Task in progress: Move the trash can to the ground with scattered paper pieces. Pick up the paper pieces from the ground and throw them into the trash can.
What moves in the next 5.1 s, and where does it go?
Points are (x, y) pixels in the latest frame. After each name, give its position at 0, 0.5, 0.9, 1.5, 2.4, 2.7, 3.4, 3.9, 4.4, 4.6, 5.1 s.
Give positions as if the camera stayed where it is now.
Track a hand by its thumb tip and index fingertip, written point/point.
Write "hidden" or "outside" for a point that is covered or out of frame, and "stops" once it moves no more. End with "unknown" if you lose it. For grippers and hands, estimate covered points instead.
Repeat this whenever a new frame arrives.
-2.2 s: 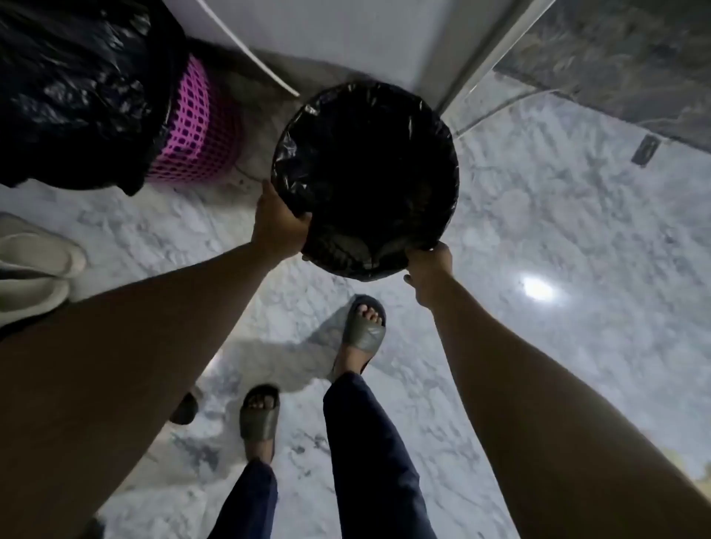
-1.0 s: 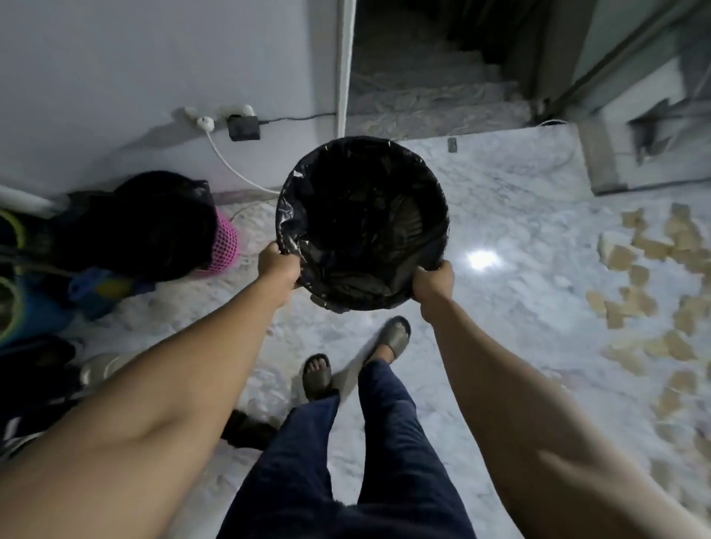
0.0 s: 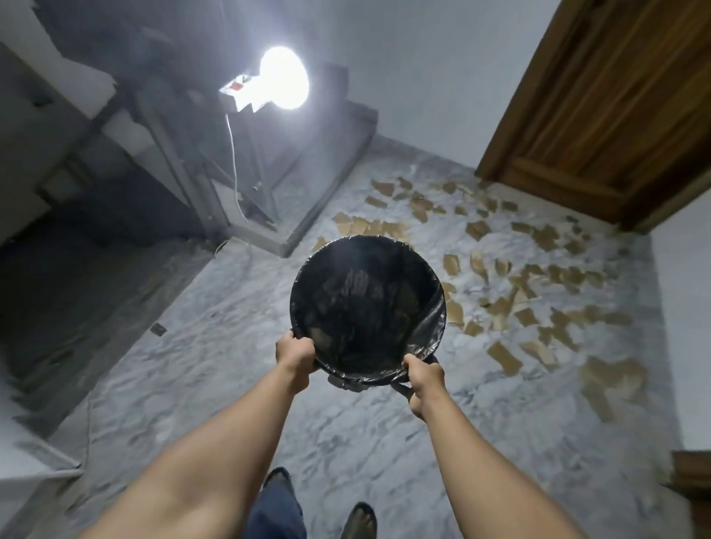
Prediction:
black mesh trash can with liner: (368, 311) (432, 214) (462, 206) (446, 210) (433, 232) stops
bunch of torn cardboard pieces: hidden hidden (392, 324) (392, 324) (392, 324) (394, 324) (400, 323) (398, 331) (397, 327) (396, 325) (351, 318)
stack of torn cardboard pieces: hidden hidden hidden (412, 293) (412, 293) (411, 290) (417, 307) (415, 310) (415, 311) (414, 310) (379, 279)
left hand: (312, 348)/(318, 332) (388, 228)/(392, 217) (426, 206)/(428, 201) (426, 215)/(426, 215) (408, 301)/(404, 293) (397, 310)/(399, 296) (405, 311)/(402, 309) (401, 318)/(402, 308) (401, 313)/(402, 311) (400, 313)/(399, 311) (363, 308)/(358, 306)
right hand: (403, 363)/(405, 354) (442, 263)/(445, 257) (465, 240)/(465, 237) (456, 233)/(456, 231) (416, 285)/(423, 288) (405, 291)/(423, 287) (416, 306)/(422, 304) (413, 313)/(419, 306) (411, 310)/(419, 308) (411, 309)/(418, 310) (377, 280)/(380, 280)

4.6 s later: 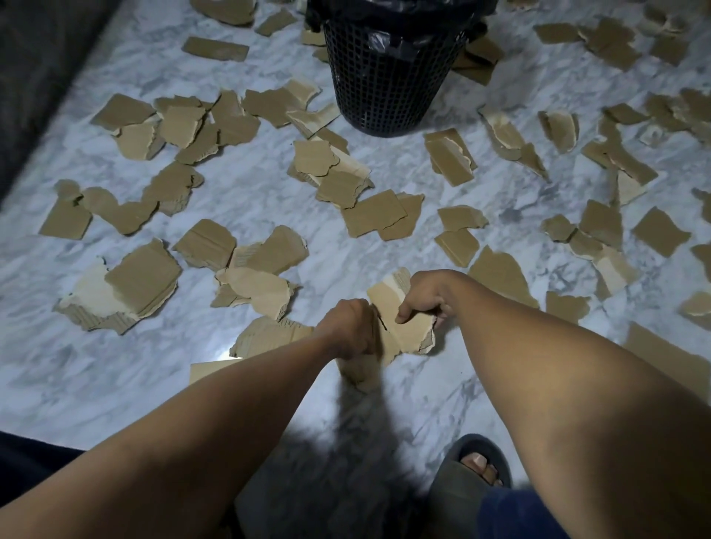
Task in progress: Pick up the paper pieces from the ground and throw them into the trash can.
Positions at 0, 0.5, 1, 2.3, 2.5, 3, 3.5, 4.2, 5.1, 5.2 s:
bunch of torn cardboard pieces: (364, 361) (236, 389) (235, 390) (288, 376) (289, 376) (287, 375) (284, 381) (166, 304) (176, 250) (157, 237)
stack of torn cardboard pieces: (400, 313) (267, 263) (242, 287) (282, 282) (291, 268) (276, 268) (267, 289) (231, 243) (234, 232) (235, 224)
left hand: (365, 346)/(360, 342) (244, 377)/(233, 365) (226, 379)/(230, 371) (261, 368)/(263, 353) (260, 363)/(264, 346) (264, 372)/(261, 343) (266, 362)/(247, 336) (159, 298)/(146, 297) (175, 241)/(150, 232) (156, 221)/(124, 214)
right hand: (396, 325)/(412, 312) (257, 273)/(271, 270) (256, 294)/(252, 275) (275, 286)/(303, 254) (277, 271)/(304, 239) (241, 275)/(292, 259) (251, 295)/(279, 278) (209, 245)/(234, 236) (209, 235)/(232, 232) (210, 227)/(237, 223)

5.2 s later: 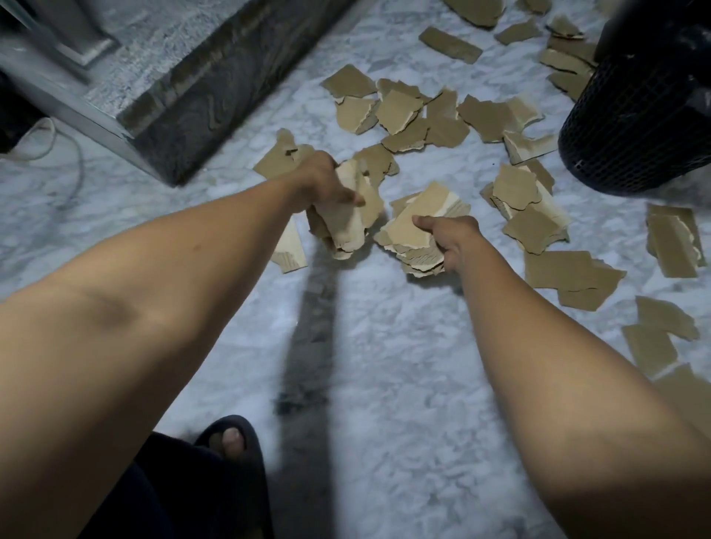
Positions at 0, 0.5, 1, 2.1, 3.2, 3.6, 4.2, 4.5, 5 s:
bunch of torn cardboard pieces: (344, 211) (294, 261) (296, 265) (299, 214) (346, 200) (483, 152) outside hidden hidden
stack of torn cardboard pieces: (420, 228) (351, 210) (304, 181) (375, 171) (422, 188) outside outside hidden hidden
left hand: (367, 204)/(339, 185) (303, 243)/(263, 229) (303, 250)/(264, 229) (305, 195)/(268, 190) (351, 173)/(334, 161) unknown
right hand: (405, 225)/(422, 228) (339, 206)/(360, 202) (290, 192)/(312, 174) (358, 153)/(381, 169) (403, 182)/(423, 186) outside outside outside outside

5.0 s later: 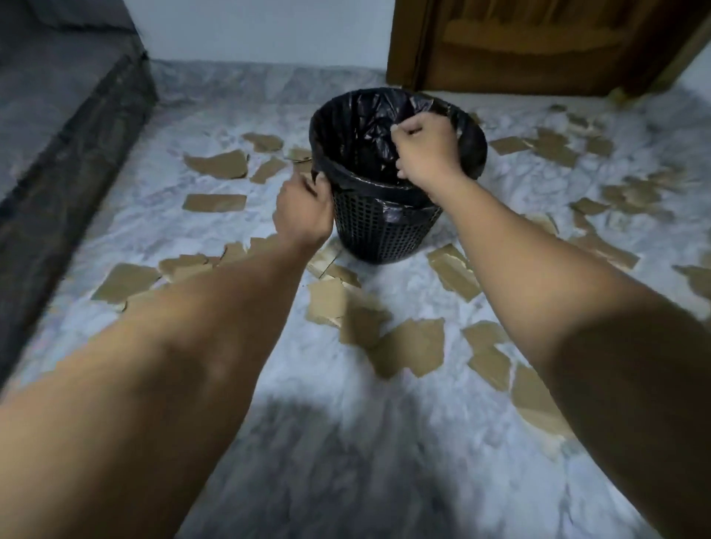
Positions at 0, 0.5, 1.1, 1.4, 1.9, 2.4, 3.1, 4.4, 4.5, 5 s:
bunch of ragged cardboard scraps: (331, 301) (344, 304) (338, 308) (351, 310) (350, 322) (356, 323) (232, 319) (239, 308) (241, 308) (232, 289)
bunch of flat cardboard scraps: (408, 347) (389, 349) (391, 345) (407, 352) (395, 350) (420, 361) (345, 315) (326, 281) (319, 276) (324, 301)
left hand: (321, 172)/(314, 195) (333, 299)/(337, 285) (332, 307)/(325, 278) (349, 302)/(351, 289) (347, 324)/(343, 314) (348, 323)/(352, 300) (230, 306)/(214, 298) (230, 303)/(219, 298) (231, 307)/(224, 297) (228, 287)/(220, 284)
right hand: (398, 127)/(400, 150) (354, 326)/(366, 308) (368, 314)/(378, 300) (393, 329)/(419, 328) (388, 342)/(407, 325) (404, 333)/(441, 342) (335, 295)/(354, 304) (313, 275)/(325, 252) (310, 276)/(317, 239) (307, 296)/(319, 266)

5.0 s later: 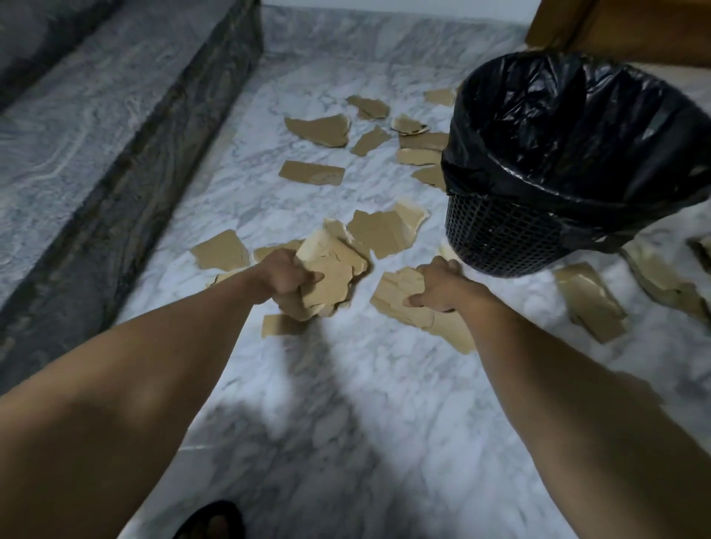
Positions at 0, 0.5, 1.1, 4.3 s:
black mesh trash can with liner: (564, 165) (564, 165) (564, 165) outside
bunch of ragged cardboard scraps: (322, 276) (269, 321) (292, 360) hidden
bunch of flat cardboard scraps: (420, 308) (417, 337) (343, 302) hidden
left hand: (322, 277)/(313, 271) (277, 312)/(259, 324) (305, 323)/(292, 328) outside
right hand: (403, 300)/(419, 265) (396, 323)/(428, 301) (325, 276)/(349, 277) (414, 8)/outside

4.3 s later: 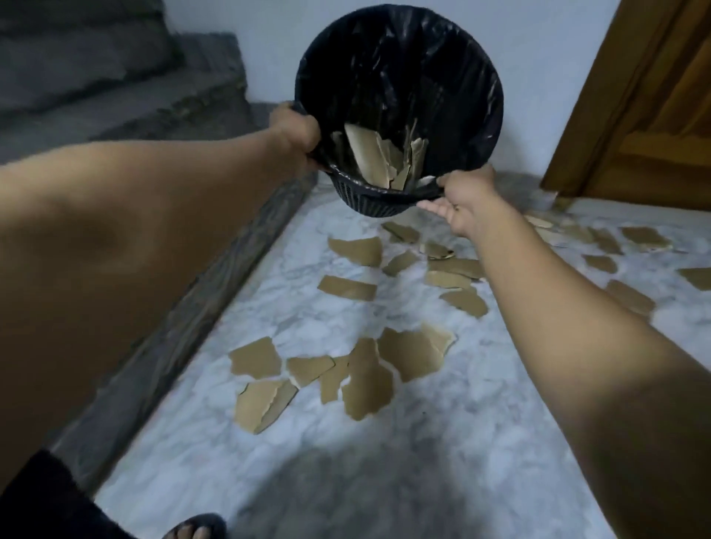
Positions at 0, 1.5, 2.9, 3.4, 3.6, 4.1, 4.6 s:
black mesh trash can with liner: (398, 109) (346, 178) stops
handful of cardboard scraps: (264, 405) (264, 405) (283, 374) (331, 388) (340, 381) (362, 366) (364, 336)
handful of brown cardboard pieces: (368, 381) (368, 381) (361, 385) (400, 352) (410, 349) (403, 348) (423, 341)
left hand: (318, 132)/(316, 110) (277, 339)/(271, 323) (294, 372)/(277, 362) (331, 392)/(327, 367) (337, 383)/(337, 350) (378, 350)/(365, 347) (365, 335)/(360, 330)
right hand: (442, 189)/(452, 162) (309, 320)/(310, 328) (358, 388)/(381, 374) (405, 355)/(415, 352) (397, 347)/(425, 347) (408, 355)/(416, 338) (414, 327)/(446, 336)

